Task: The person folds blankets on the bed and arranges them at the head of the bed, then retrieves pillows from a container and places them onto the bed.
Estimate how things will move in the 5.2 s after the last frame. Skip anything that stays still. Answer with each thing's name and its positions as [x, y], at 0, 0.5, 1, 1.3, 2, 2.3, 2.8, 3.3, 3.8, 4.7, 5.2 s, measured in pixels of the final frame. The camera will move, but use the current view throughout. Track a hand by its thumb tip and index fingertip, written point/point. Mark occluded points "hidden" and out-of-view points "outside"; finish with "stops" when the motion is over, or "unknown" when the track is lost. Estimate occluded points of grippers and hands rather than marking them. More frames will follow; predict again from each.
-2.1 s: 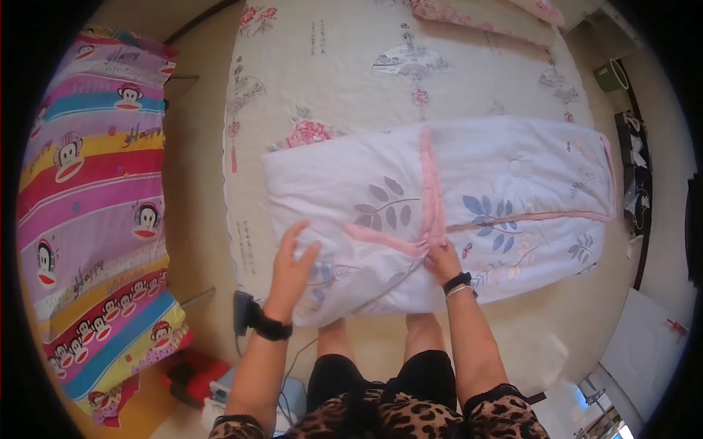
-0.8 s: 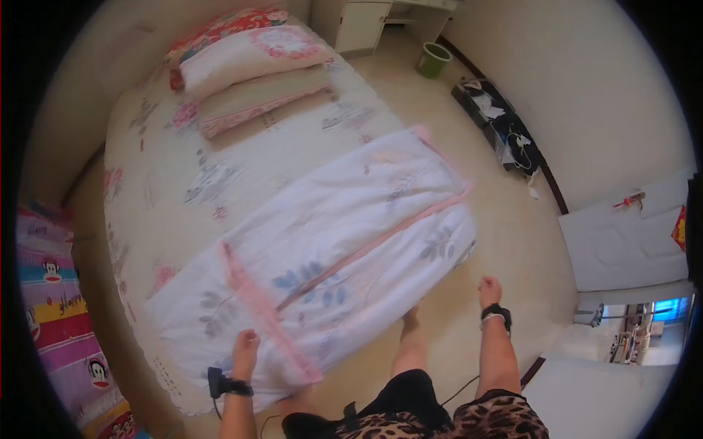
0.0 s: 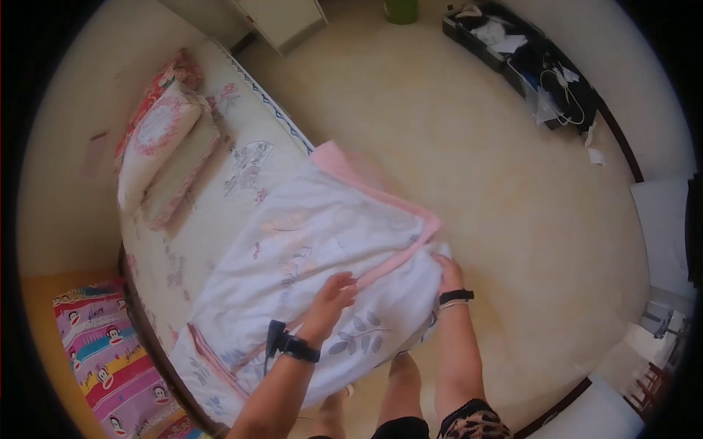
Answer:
white leaf-print blanket with pink trim: [308, 274] [280, 275] [274, 324] [255, 325] [272, 309] [255, 294] [284, 286] [275, 282] [267, 281] [299, 249] [292, 241]
left hand: [352, 286]/[350, 272] [351, 298]/[346, 253] [332, 401]/[348, 374] [300, 417]/[314, 394] [380, 332]/[382, 291] [396, 328]/[385, 283] [329, 325]/[315, 307] [324, 336]/[316, 324] [280, 300]/[263, 284] [255, 187]/[257, 190] [338, 220]/[324, 196]
right hand: [436, 253]/[433, 247] [380, 333]/[365, 320] [371, 232]/[358, 235] [328, 240]/[312, 244] [424, 251]/[414, 249] [372, 240]/[374, 206] [412, 229]/[421, 215] [397, 209]/[401, 207] [395, 188]/[405, 177] [405, 212]/[407, 206] [405, 204]/[402, 216]

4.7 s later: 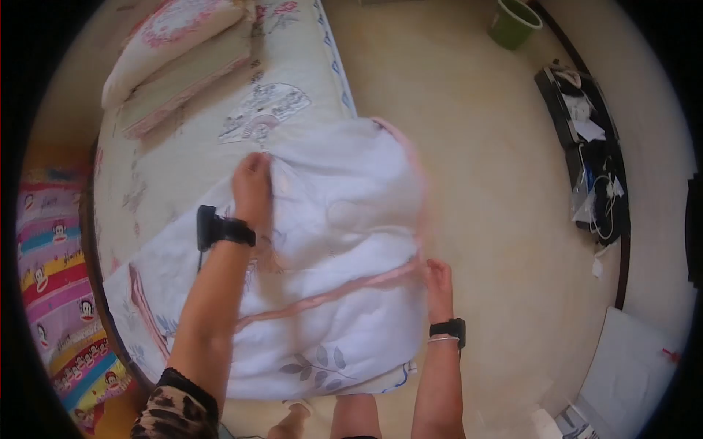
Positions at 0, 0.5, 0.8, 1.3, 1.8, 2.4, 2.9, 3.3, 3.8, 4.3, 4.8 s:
white leaf-print blanket with pink trim: [291, 263] [284, 243] [257, 259] [188, 321] [156, 329] [155, 332] [148, 335] [144, 338] [148, 340] [109, 376] [101, 377]
left hand: [265, 155]/[265, 159] [355, 251]/[352, 211] [344, 253]/[341, 212] [277, 361]/[270, 341] [165, 344]/[179, 338] [174, 321]/[180, 311] [168, 335]/[172, 320] [152, 336]/[145, 328] [177, 372]/[170, 362] [164, 397]/[162, 378] [130, 402]/[131, 391]
right hand: [430, 268]/[433, 259] [431, 254]/[416, 257] [407, 253]/[410, 248] [396, 294]/[419, 271] [174, 379]/[163, 361] [282, 356]/[304, 343] [278, 361]/[289, 347] [243, 388]/[254, 361] [252, 384]/[263, 362] [130, 410]/[128, 383] [110, 404]/[103, 389]

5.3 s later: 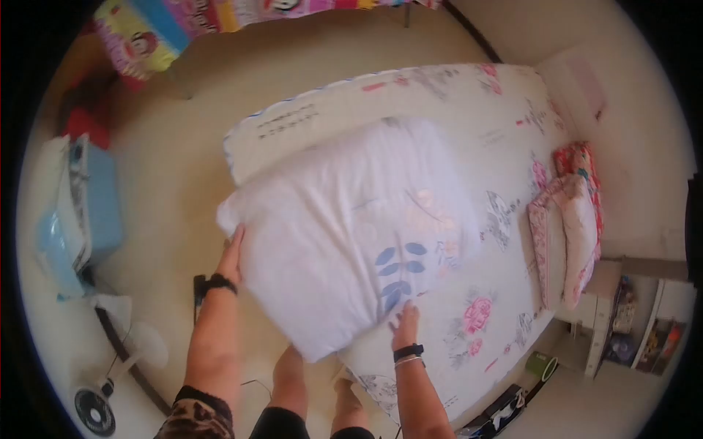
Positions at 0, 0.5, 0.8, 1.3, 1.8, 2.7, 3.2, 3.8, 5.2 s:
white leaf-print blanket with pink trim: [351, 230] [360, 236] [410, 316] outside outside outside [588, 396] [621, 334] [594, 196]
left hand: [241, 225]/[250, 228] [248, 240]/[261, 239] [289, 301]/[309, 290] outside outside [556, 432]/[558, 426] [596, 392]/[597, 388] [629, 342]/[627, 335] [620, 282]/[617, 280]
right hand: [405, 301]/[409, 301] [416, 301]/[409, 289] [474, 377]/[470, 364] outside outside outside [599, 407]/[598, 401] [642, 339]/[642, 333] [616, 225]/[608, 225]

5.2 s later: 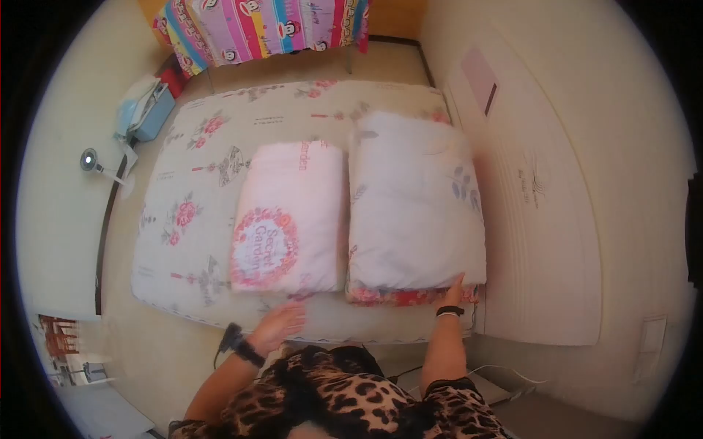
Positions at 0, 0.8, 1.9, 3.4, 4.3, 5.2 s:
pink Secret Garden and beige pillow stack: [289, 217] [289, 217] [284, 225] [270, 213] [291, 213] [299, 224]
left hand: [295, 309]/[300, 305] [289, 320]/[293, 315] [217, 236]/[220, 235] [216, 203]/[212, 192] [260, 180]/[253, 172] [262, 162]/[255, 156]
right hand: [463, 270]/[453, 271] [454, 254]/[452, 251] [322, 221]/[328, 210] [224, 170]/[229, 162] [270, 182]/[278, 167] [271, 233]/[287, 220]

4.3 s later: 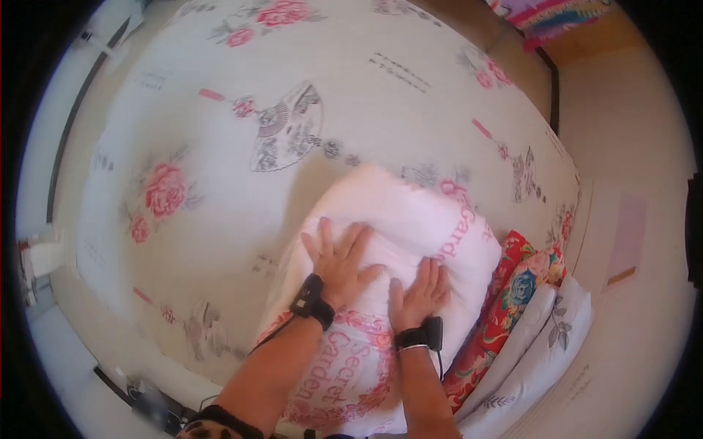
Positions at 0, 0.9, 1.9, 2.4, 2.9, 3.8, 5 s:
pink Secret Garden and beige pillow stack: [379, 291] [401, 329] [384, 332] [423, 306] [414, 281] [425, 328] [346, 366]
left hand: [379, 267]/[366, 230] [396, 214]/[384, 189] [299, 347]/[277, 310] [348, 313]/[345, 293] [334, 281]/[331, 267] [334, 336]/[316, 311] outside
right hand: [398, 281]/[429, 260] [360, 363]/[392, 348] [394, 402]/[387, 386] [407, 373]/[409, 362] [422, 344]/[412, 334] [399, 385]/[390, 383] outside

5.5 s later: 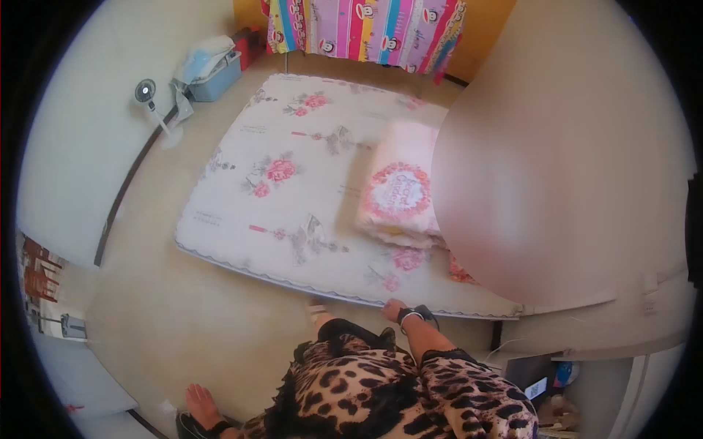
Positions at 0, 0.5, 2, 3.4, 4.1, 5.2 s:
pink Secret Garden and beige pillow stack: [401, 184] [401, 184] [405, 170] [242, 207] [191, 146] [234, 69]
left hand: [184, 390]/[186, 382] [127, 353]/[129, 348] [162, 224]/[161, 224] [87, 260]/[88, 260] [107, 159]/[108, 161] [227, 45]/[227, 46]
right hand: [379, 306]/[385, 307] [317, 255]/[321, 255] [386, 213]/[382, 210] [238, 208]/[255, 210] [189, 146]/[200, 151] [239, 69]/[240, 81]

